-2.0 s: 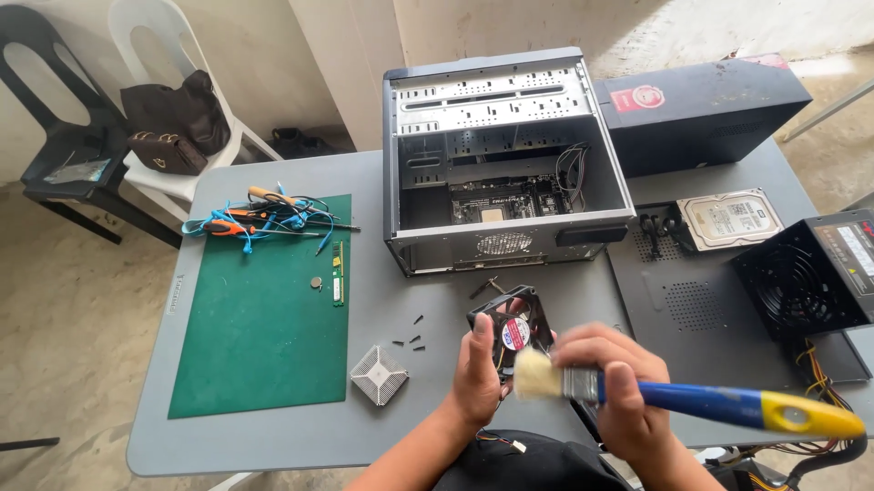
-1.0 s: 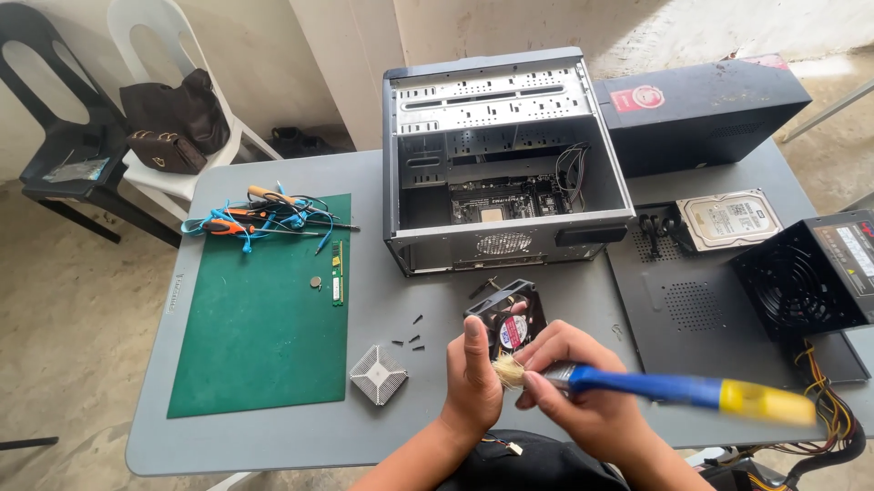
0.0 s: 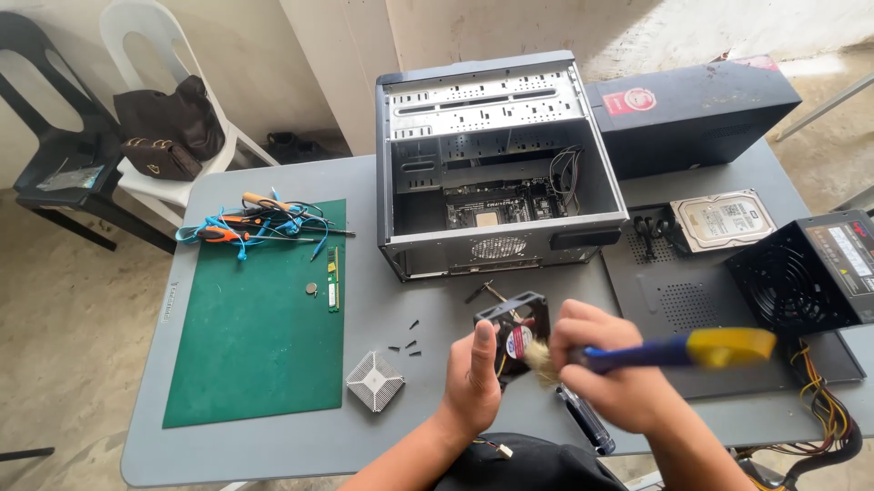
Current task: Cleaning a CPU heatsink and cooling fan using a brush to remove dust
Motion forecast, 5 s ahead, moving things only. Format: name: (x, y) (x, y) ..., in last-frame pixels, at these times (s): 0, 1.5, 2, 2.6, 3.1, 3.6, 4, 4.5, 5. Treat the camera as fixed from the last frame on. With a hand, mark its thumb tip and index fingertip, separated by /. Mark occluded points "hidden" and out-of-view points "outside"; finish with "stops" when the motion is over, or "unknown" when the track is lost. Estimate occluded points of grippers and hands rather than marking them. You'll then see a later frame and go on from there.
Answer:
paintbrush with blue and yellow handle: (649, 355) (632, 397) (633, 382) (632, 361) (638, 399) (644, 384) (558, 426) (542, 439) (557, 419)
small black cooling fan: (516, 337) (524, 347) (527, 342) (528, 339) (528, 335) (518, 337) (505, 329) (502, 319) (492, 323)
left hand: (482, 325)/(534, 330) (503, 329)/(512, 392) (498, 327)/(506, 383) (497, 324)/(506, 372) (500, 324)/(506, 373) (485, 316)/(491, 367) (468, 307)/(518, 333) (462, 314)/(489, 350) (450, 312)/(502, 301)
right hand: (567, 370)/(566, 372) (518, 388)/(519, 399) (519, 389)/(520, 389) (525, 384)/(528, 372) (523, 371)/(528, 370) (533, 372)/(531, 368) (534, 377)/(515, 372) (523, 383)/(504, 376) (547, 364)/(526, 362)

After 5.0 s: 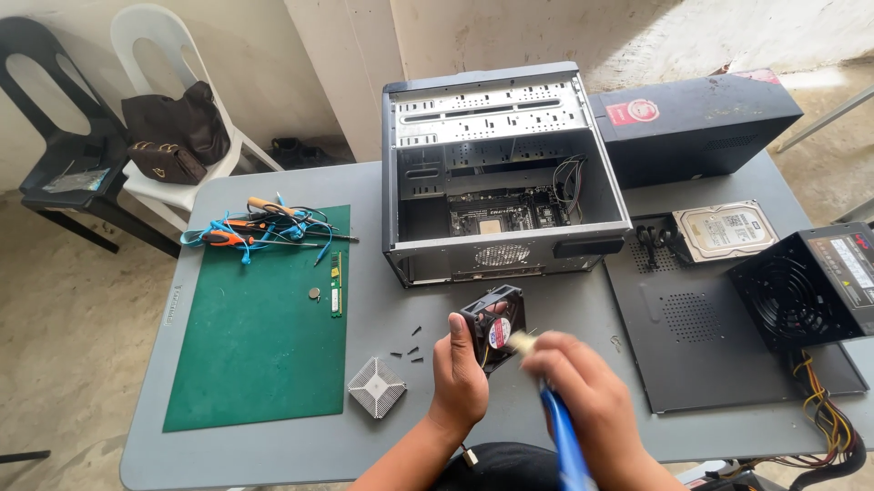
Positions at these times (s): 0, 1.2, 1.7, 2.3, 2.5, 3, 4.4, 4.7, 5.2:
paintbrush with blue and yellow handle: (560, 426) (580, 421) (580, 416) (578, 382) (570, 349) (662, 379) (649, 302) (598, 344) (562, 390)
small black cooling fan: (496, 329) (500, 340) (510, 345) (518, 355) (503, 357) (289, 361) (292, 377) stops
metal heatsink retention clip: (500, 306) (500, 306) (500, 306) (500, 306) (500, 306) (500, 306) (510, 326) (498, 335) (499, 309)
left hand: (454, 317)/(506, 307) (460, 308)/(503, 345) (472, 311)/(510, 358) (490, 329)/(502, 379) (479, 325)/(465, 370) (301, 349)/(268, 357) (483, 326)/(494, 325) (487, 319)/(507, 327) (457, 308)/(486, 314)
right hand: (550, 371)/(529, 368) (539, 363)/(535, 368) (546, 346)/(545, 359) (540, 342)/(538, 350) (546, 357)/(549, 361) (640, 402)/(653, 433) (604, 304)/(598, 331) (550, 333)/(534, 335) (513, 345)/(507, 324)

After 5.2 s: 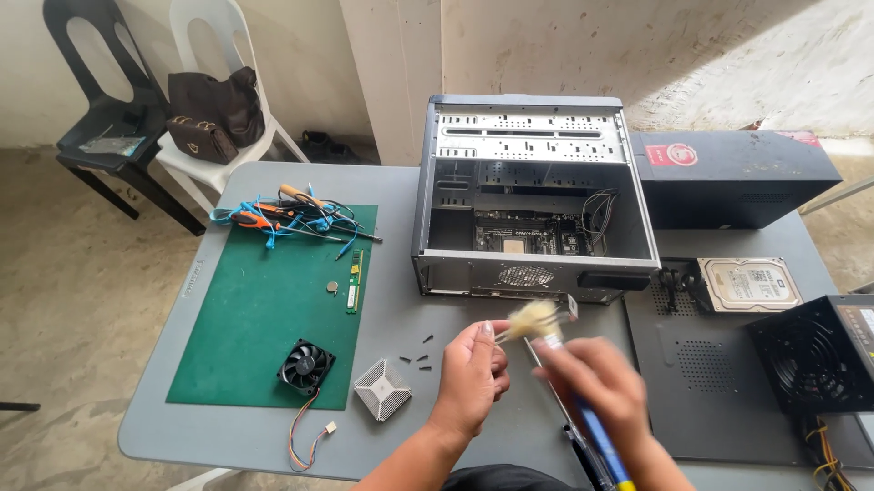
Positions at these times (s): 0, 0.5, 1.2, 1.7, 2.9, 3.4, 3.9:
paintbrush with blue and yellow handle: (587, 416) (663, 416) (666, 425) (699, 406) (632, 413) hidden hidden
metal heatsink retention clip: (530, 327) (537, 312) (560, 340) (530, 359) (530, 361) (369, 313) (365, 325)
left hand: (485, 321)/(511, 331) (497, 321)/(500, 292) (522, 361)/(515, 316) (510, 366)/(512, 322) (505, 343)/(525, 356) (358, 322)/(339, 317) (410, 400)/(390, 349)
right hand: (540, 365)/(539, 344) (617, 374)/(612, 344) (577, 402)/(561, 377) (626, 376)/(600, 371) (578, 372)/(572, 347) unknown

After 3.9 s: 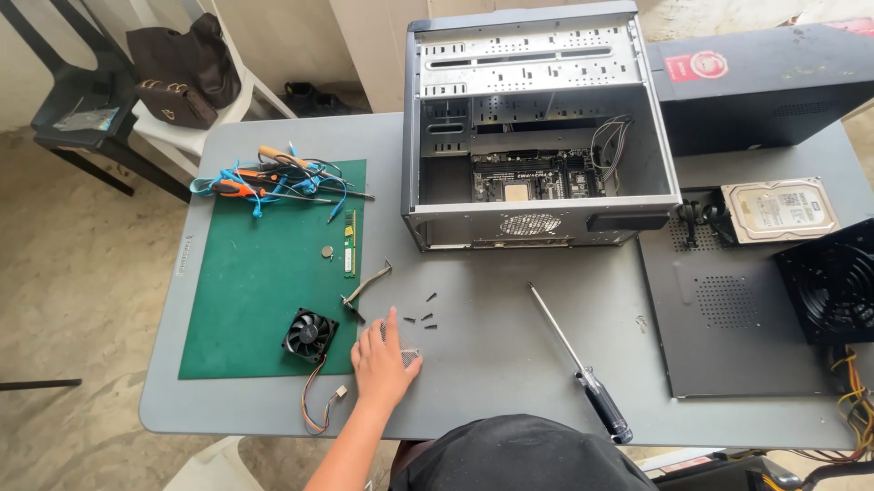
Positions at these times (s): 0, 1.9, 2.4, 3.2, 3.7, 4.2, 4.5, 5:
paintbrush with blue and yellow handle: hidden (494, 330) (488, 389) (516, 355) (545, 348) (537, 317) (529, 312) (523, 325)
finned aluminium heatsink: (400, 360) (504, 320) (510, 330) (510, 323) (501, 320) stops
left hand: (417, 361)/(392, 312) (482, 326)/(500, 315) (484, 352)/(492, 358) (498, 334)/(505, 336) (503, 363)/(488, 299) (509, 359)/(488, 303) stops

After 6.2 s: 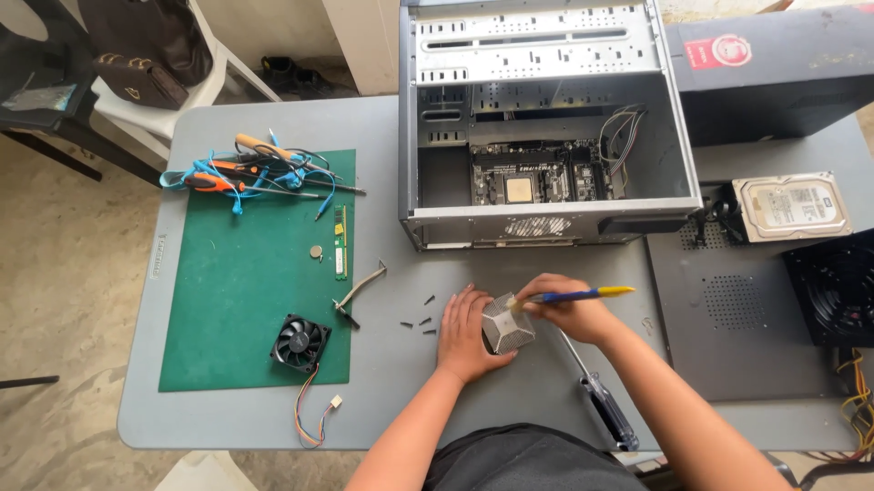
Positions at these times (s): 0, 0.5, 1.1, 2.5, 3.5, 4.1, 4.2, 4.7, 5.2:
paintbrush with blue and yellow handle: (567, 296) (752, 397) (750, 434) (667, 465) (679, 442) (646, 467) (651, 488) outside (699, 443)
finned aluminium heatsink: (507, 325) (506, 316) (541, 327) (544, 334) (525, 338) (536, 353) (545, 357) (549, 351) (518, 335)
left hand: (514, 356)/(491, 301) (448, 304)/(519, 289) (489, 318)/(568, 289) (504, 319)/(540, 271) (476, 318)/(521, 274) (498, 348)/(540, 294) (508, 352)/(551, 300) (504, 344)/(551, 290) (463, 315)/(512, 271)
right hand: (524, 306)/(521, 301) (629, 343)/(627, 324) (640, 342)/(653, 338) (577, 376)/(586, 384) (594, 357)/(608, 372) (571, 385)/(585, 394) (572, 416)/(576, 410) (570, 428)/(578, 434) (588, 361)/(603, 374)

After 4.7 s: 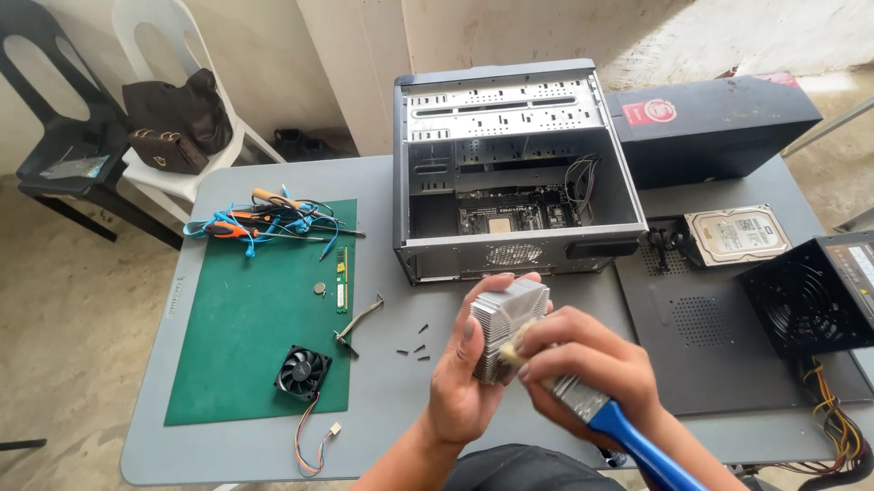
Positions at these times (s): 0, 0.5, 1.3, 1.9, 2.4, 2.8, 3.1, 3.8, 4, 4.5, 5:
paintbrush with blue and yellow handle: (610, 420) (625, 389) (646, 404) (638, 436) (622, 432) (612, 442) (610, 431) (602, 428) (591, 420) (581, 439) (577, 447)
finned aluminium heatsink: (508, 327) (487, 322) (516, 329) (525, 360) (520, 363) (523, 367) (521, 362) stops
left hand: (471, 319)/(509, 282) (441, 305)/(481, 274) (475, 302)/(519, 275) (502, 302)/(560, 325) (487, 304)/(553, 336) (492, 304)/(556, 342) (495, 300)/(554, 339) (490, 302)/(544, 345) (484, 302)/(537, 341) (483, 307)/(541, 343) (490, 308)/(544, 341)
right hand: (522, 377)/(529, 382) (539, 334)/(551, 342) (551, 368)/(558, 378) (535, 398)/(553, 414) (526, 406)/(527, 387) (541, 407)/(530, 388) (553, 390)/(537, 376) (527, 389)/(525, 373) (536, 377)/(528, 368) (527, 398)/(508, 381) (536, 396)/(514, 380)

